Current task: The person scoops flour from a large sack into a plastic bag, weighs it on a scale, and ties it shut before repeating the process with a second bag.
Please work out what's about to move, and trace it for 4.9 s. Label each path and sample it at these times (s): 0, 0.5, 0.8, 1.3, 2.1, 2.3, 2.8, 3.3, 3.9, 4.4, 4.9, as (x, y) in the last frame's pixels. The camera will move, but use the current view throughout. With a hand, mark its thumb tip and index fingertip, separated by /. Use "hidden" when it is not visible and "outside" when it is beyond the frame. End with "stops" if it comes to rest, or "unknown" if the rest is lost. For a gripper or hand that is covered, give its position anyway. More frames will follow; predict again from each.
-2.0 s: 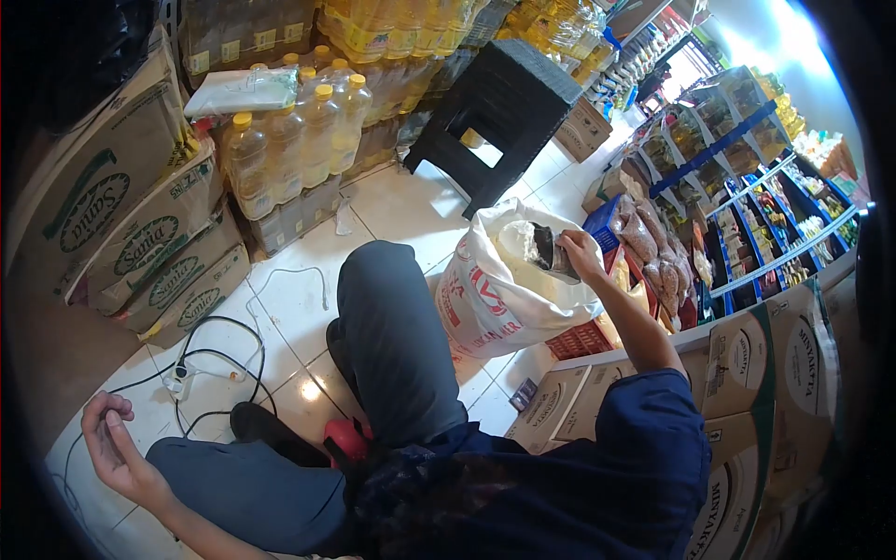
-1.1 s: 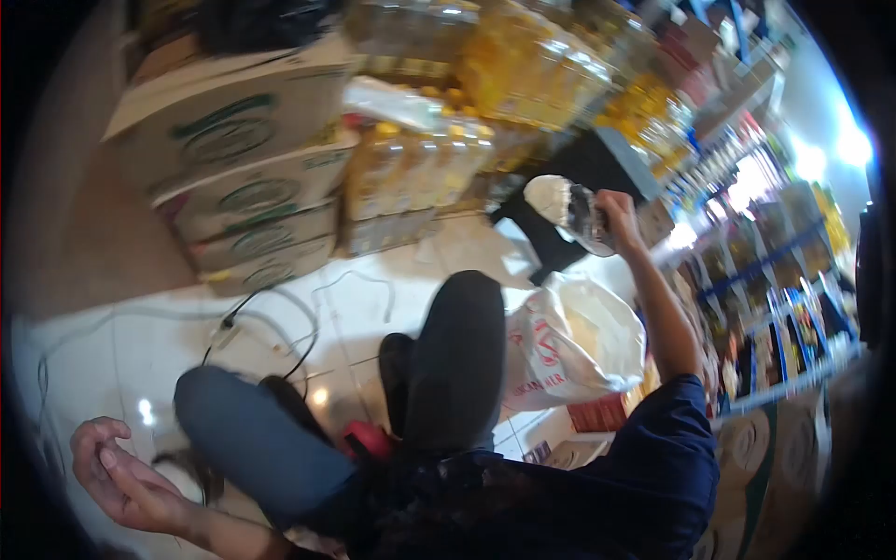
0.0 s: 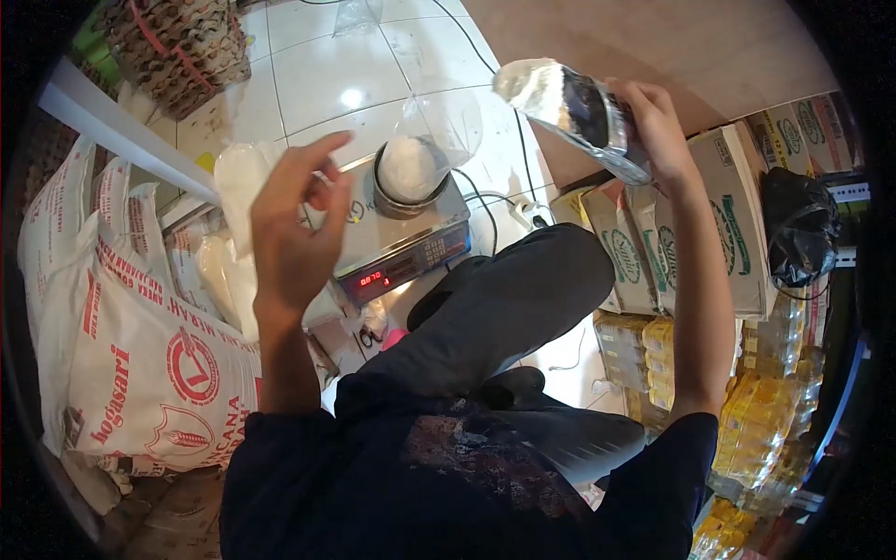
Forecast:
metal scoop: (577, 112) (542, 63) (518, 97) (753, 242) (587, 545) (567, 533) (570, 518) (568, 519) (582, 532) (576, 537) (583, 538)
clear plastic bag of flour: (412, 164) (427, 146) (421, 164) hidden hidden hidden hidden hidden hidden hidden hidden
left hand: (343, 177)/(347, 138) (429, 149)/(427, 144) (434, 153)/(429, 151) (486, 172)/(500, 147) (646, 242)/(655, 247) (668, 252)/(678, 265) (671, 258)/(683, 268) (672, 260)/(682, 270) (660, 249)/(667, 256) (650, 241)/(656, 244) (652, 246)/(660, 249)
right hand: (617, 83)/(600, 99) (468, 82)/(478, 83) (501, 70)/(511, 67) (789, 258)/(788, 243) (595, 549)/(591, 554) (570, 534)/(567, 543) (586, 506)/(578, 512) (578, 507)/(576, 511) (586, 534)/(579, 541) (581, 539)/(572, 546) (583, 546)/(575, 551)

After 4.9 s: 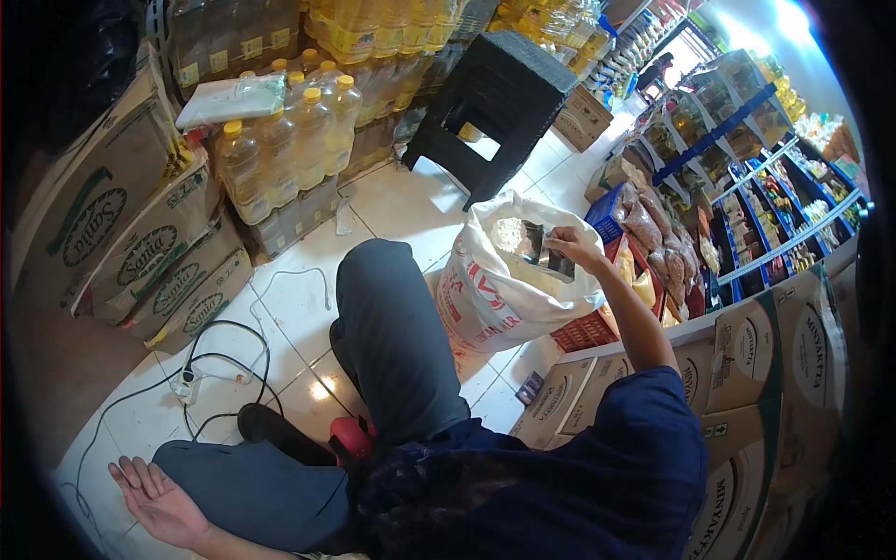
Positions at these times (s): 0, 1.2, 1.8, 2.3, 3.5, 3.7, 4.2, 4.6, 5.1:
metal scoop: (535, 244) (464, 132) (42, 383) hidden (176, 255) (235, 265) (252, 181) (544, 191) (523, 253)
clear plastic bag of flour: hidden (211, 553) (211, 553) (179, 542) (209, 559) stops
right hand: (546, 242)/(555, 250) (493, 110)/(494, 112) unknown

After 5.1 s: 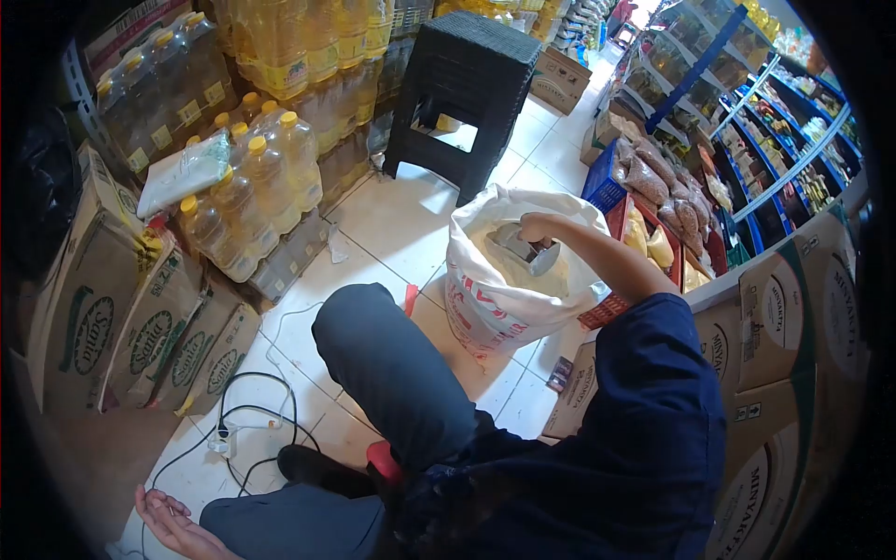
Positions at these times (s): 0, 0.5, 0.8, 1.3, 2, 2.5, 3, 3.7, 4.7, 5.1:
metal scoop: (522, 245) (501, 246) (502, 247) (526, 238) (465, 166) (100, 389) outside hidden (115, 301) (244, 371)
left hand: (150, 500)/(137, 483) (152, 506)/(138, 488) (151, 506)/(138, 488) (153, 510)/(140, 493) (157, 507)/(149, 494) (225, 429)/(219, 428) (237, 385)/(235, 378) (231, 414)/(237, 412) (197, 526)/(187, 522) outside
right hand: (519, 239)/(533, 243) (494, 237)/(500, 241) (494, 243)/(502, 245) (543, 233)/(550, 238) (493, 135)/(495, 144) (64, 376)/(80, 365) unknown

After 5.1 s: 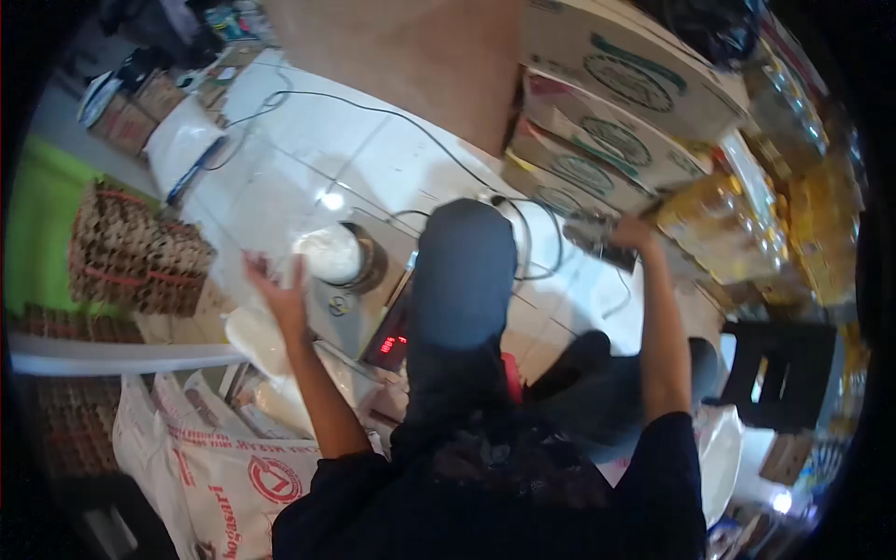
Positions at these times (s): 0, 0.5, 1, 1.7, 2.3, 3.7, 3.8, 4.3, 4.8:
metal scoop: (599, 239) (586, 288) (591, 293) (589, 292) (588, 292) (592, 289) (592, 286) (603, 289) (600, 295)
clear plastic bag of flour: (328, 253) (336, 247) (335, 251) (325, 256) (325, 256) (339, 243) (337, 237) (319, 57) (621, 193)
left hand: (302, 258)/(251, 249) (334, 221)/(299, 206) (301, 212)/(295, 210) (283, 223)/(271, 220) (289, 243)/(252, 219) (265, 188)/(271, 190) (251, 169)/(259, 172) outside (598, 58)/(596, 45)
right hand: (601, 243)/(615, 235) (586, 286)/(596, 290) (590, 291)/(597, 296) (587, 291)/(595, 299) (590, 292)/(595, 298) (600, 293)/(598, 300) (596, 295)/(598, 299) (610, 291)/(603, 297) (660, 224)/(661, 219)

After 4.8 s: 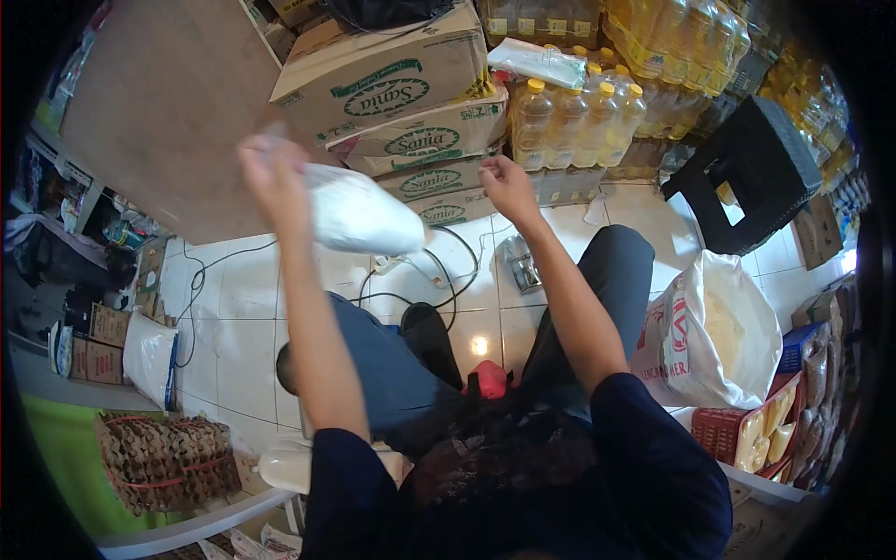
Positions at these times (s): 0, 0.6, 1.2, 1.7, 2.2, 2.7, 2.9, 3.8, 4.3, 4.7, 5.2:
clear plastic bag of flour: (353, 213) (480, 268) (482, 273) (478, 272) (473, 274) (475, 274) (474, 275) (473, 275) (474, 273) (477, 271) (471, 278)
left hand: (282, 146)/(275, 139) (473, 255)/(472, 253) (479, 297)/(456, 262) (490, 290)/(460, 257) (482, 278)/(468, 258) (481, 279)/(475, 263) (484, 282)/(478, 264) stops
right hand: (482, 177)/(486, 171) (472, 292)/(471, 266) (490, 243)/(482, 246) (475, 252)/(473, 249) (465, 253)/(462, 250) (468, 252)/(464, 249) (461, 255)/(458, 253) (483, 229)/(485, 243) (492, 228)/(483, 239) (468, 272)/(469, 254) (455, 259)/(448, 249)

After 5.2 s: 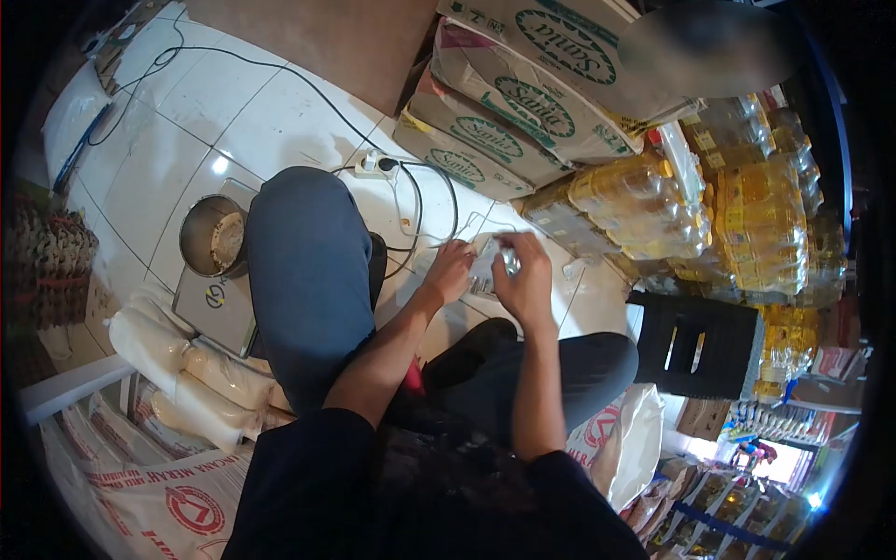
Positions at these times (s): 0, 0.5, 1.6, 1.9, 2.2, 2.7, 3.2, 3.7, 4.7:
clear plastic bag of flour: (476, 269) (476, 262) (535, 260) (536, 283) (494, 287) (469, 281) (476, 283) (481, 267) (477, 259)
left hand: (467, 273)/(475, 258) (472, 283)/(465, 240) (466, 217)/(497, 253) (471, 199)/(499, 232) (416, 202)/(423, 226) (452, 264)/(456, 240) (491, 277)/(494, 258) (482, 268)/(484, 255) (477, 260)/(477, 248)
right hand: (498, 255)/(500, 239) (491, 274)/(496, 271) (616, 281)/(610, 287) (613, 316)/(615, 315) (584, 308)/(586, 305) (501, 287)/(498, 274) (490, 275)/(493, 267) (505, 264)/(500, 253) (506, 251)/(519, 256)

